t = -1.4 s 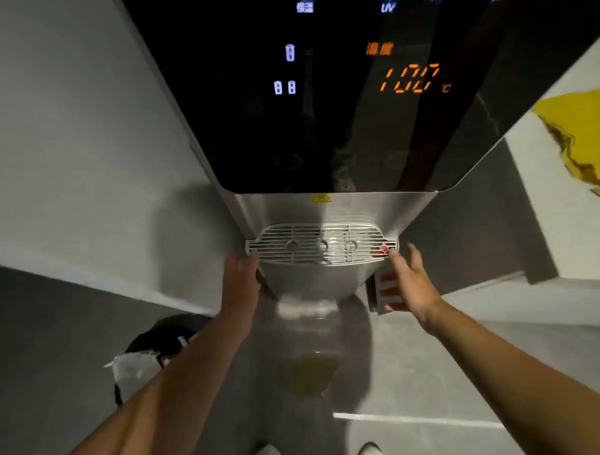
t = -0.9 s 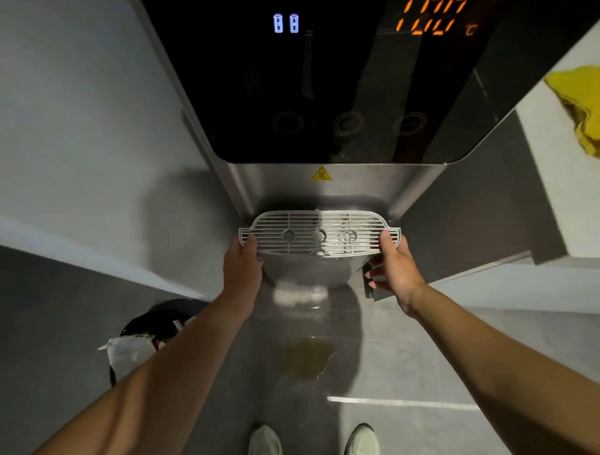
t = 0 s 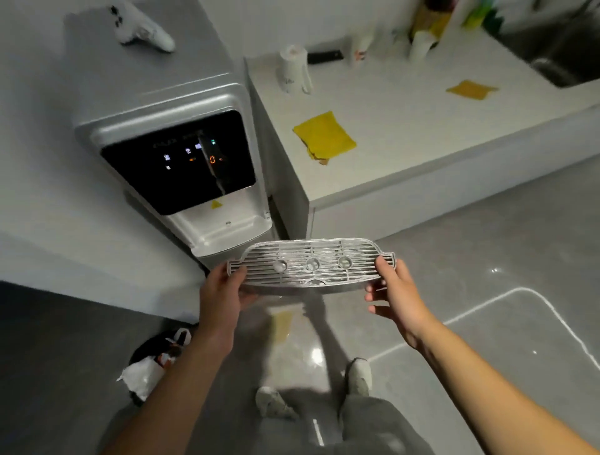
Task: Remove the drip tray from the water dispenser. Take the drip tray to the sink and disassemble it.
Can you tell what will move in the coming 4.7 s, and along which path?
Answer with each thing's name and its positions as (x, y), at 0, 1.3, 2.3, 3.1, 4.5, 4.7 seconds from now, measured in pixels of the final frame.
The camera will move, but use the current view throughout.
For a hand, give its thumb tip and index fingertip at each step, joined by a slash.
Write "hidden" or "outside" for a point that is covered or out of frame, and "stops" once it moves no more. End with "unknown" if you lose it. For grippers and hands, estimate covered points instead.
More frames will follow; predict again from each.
gray drip tray base: (312, 270) outside outside outside outside outside
slotted drip tray grid: (312, 264) outside outside outside outside outside
left hand: (241, 271)/(245, 264) outside outside outside (585, 21)/(587, 23) (587, 19)/(592, 18)
right hand: (378, 256)/(373, 266) outside outside outside outside outside

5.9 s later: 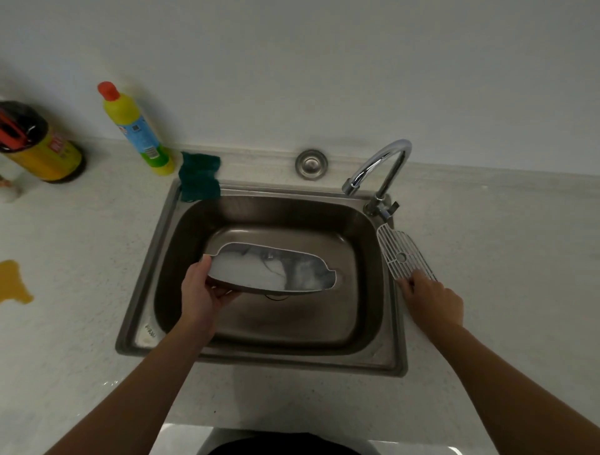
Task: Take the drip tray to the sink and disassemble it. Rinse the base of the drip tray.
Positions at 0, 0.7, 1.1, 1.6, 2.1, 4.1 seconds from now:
gray drip tray base: (272, 269) (262, 248) (262, 252) (279, 239) (307, 224) (304, 237)
left hand: (208, 260)/(218, 260) (249, 241)/(238, 225) (269, 271)/(264, 229) (206, 235)/(223, 235) (234, 219)/(253, 221) (240, 248)/(236, 233)
right hand: (401, 278)/(414, 292) (363, 267)/(372, 279) (355, 276)/(361, 289) (395, 214)/(396, 211) (393, 207)/(394, 213) (370, 220)/(365, 218)

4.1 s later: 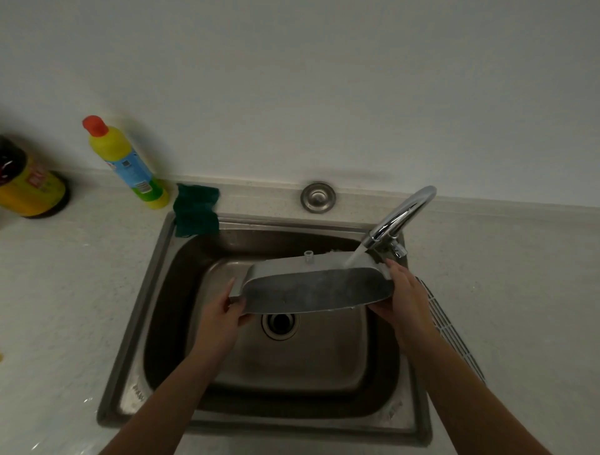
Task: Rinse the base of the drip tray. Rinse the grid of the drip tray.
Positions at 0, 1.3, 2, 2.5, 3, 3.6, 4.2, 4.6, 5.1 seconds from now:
gray drip tray base: (313, 284) (302, 277) (314, 279) (326, 281) (277, 259) (266, 272) (241, 275) (193, 274) (85, 275)
slotted drip tray grid: (450, 330) (450, 330) (450, 330) (450, 330) (450, 330) (450, 330) (445, 357) (420, 329) (265, 314)
left hand: (242, 297)/(237, 277) (223, 290)/(230, 277) (245, 267)/(239, 252) (254, 291)/(262, 282) (212, 257)/(211, 238) (254, 303)/(266, 269) (216, 316)/(202, 282) (141, 329)/(117, 323) (44, 333)/(28, 336)
right hand: (387, 267)/(381, 262) (383, 266)/(375, 254) (387, 271)/(383, 277) (374, 268)/(386, 258) (386, 271)/(387, 266) (402, 246)/(398, 237) (396, 285)/(419, 270) (407, 340)/(420, 306) (281, 335)/(292, 288)

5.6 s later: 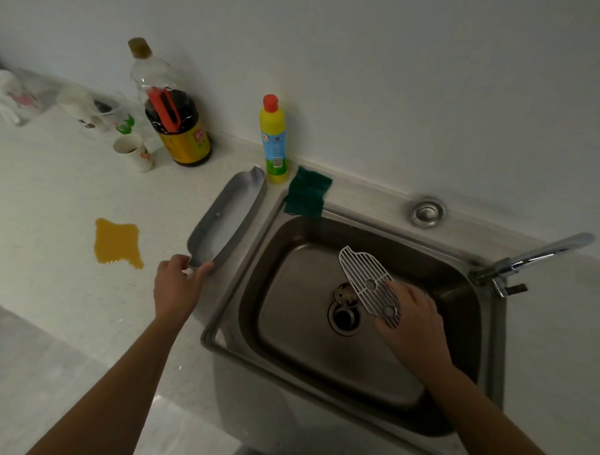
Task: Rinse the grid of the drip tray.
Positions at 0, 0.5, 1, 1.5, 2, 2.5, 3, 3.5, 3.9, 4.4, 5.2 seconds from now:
slotted drip tray grid: (377, 295) (430, 322) (450, 309) (459, 292) (453, 278) (428, 284) (434, 268) (472, 295) (504, 301) (547, 303) (458, 291)
chrome faucet handle: (514, 290) (514, 290) (513, 289) (500, 289) (511, 289) stops
left hand: (213, 263)/(188, 260) (336, 261)/(343, 268) (356, 272)/(365, 278) (359, 261)/(370, 265) (340, 252)/(352, 256) (315, 258)/(330, 262) (323, 249)/(334, 251) (350, 270)/(360, 273) (377, 270)/(386, 273) (411, 272)/(417, 278) (346, 262)/(354, 253)
right hand: (371, 319)/(388, 281) (395, 332)/(403, 285) (501, 296)/(522, 284) (497, 300)/(505, 285) (489, 303)/(479, 306) (466, 306)/(460, 308) (474, 290)/(467, 292) (519, 321)/(511, 322) (555, 338)/(546, 338) outside (498, 309)/(494, 301)

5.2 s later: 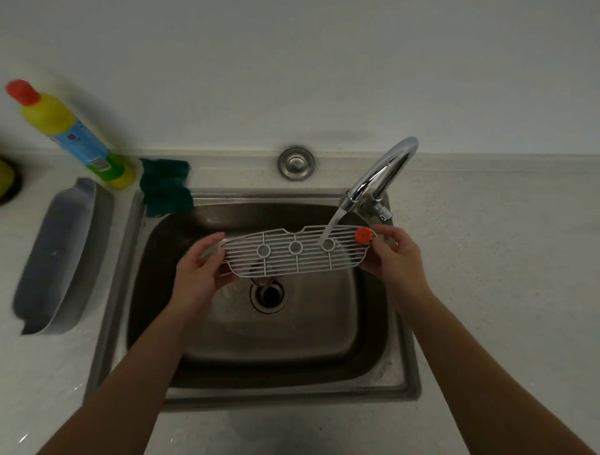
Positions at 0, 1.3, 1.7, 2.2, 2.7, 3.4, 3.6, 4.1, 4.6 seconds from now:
slotted drip tray grid: (296, 250) (327, 269) (356, 227) (374, 266) (327, 247) (244, 268) (243, 272) (234, 292) (90, 284)
chrome faucet handle: (382, 213) (382, 213) (382, 213) (382, 213) (382, 213) (379, 210) (380, 211) (397, 216) hidden
left hand: (220, 251)/(225, 237) (251, 267)/(262, 261) (275, 223)/(285, 220) (295, 262)/(305, 262) (246, 241)/(261, 247) (192, 283)/(199, 266) (194, 288)/(202, 270) (144, 339)/(147, 317) (50, 372)/(18, 364)
right hand: (374, 238)/(370, 231) (406, 258)/(399, 252) (442, 219)/(438, 213) (457, 261)/(452, 252) (408, 249)/(406, 238) (385, 228)/(376, 219) (389, 221)/(382, 212) (289, 300)/(299, 241) (148, 243)/(137, 200)

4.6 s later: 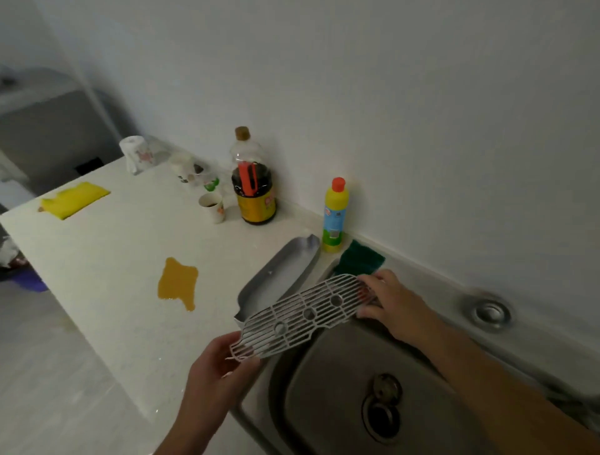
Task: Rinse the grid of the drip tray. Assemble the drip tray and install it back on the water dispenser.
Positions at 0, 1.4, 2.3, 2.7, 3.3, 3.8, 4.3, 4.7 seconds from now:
gray drip tray base: (278, 275) (272, 282) (272, 284) (256, 303) outside outside outside outside
slotted drip tray grid: (306, 315) (272, 278) (272, 279) (257, 298) (67, 443) outside outside outside
left hand: (257, 362)/(246, 341) (221, 299)/(217, 276) (217, 286)/(216, 299) (189, 304)/(193, 294) outside outside outside outside
right hand: (354, 310)/(358, 273) (312, 283)/(319, 259) (315, 265)/(318, 273) (313, 293)/(317, 293) (166, 403)/(177, 392) outside outside outside

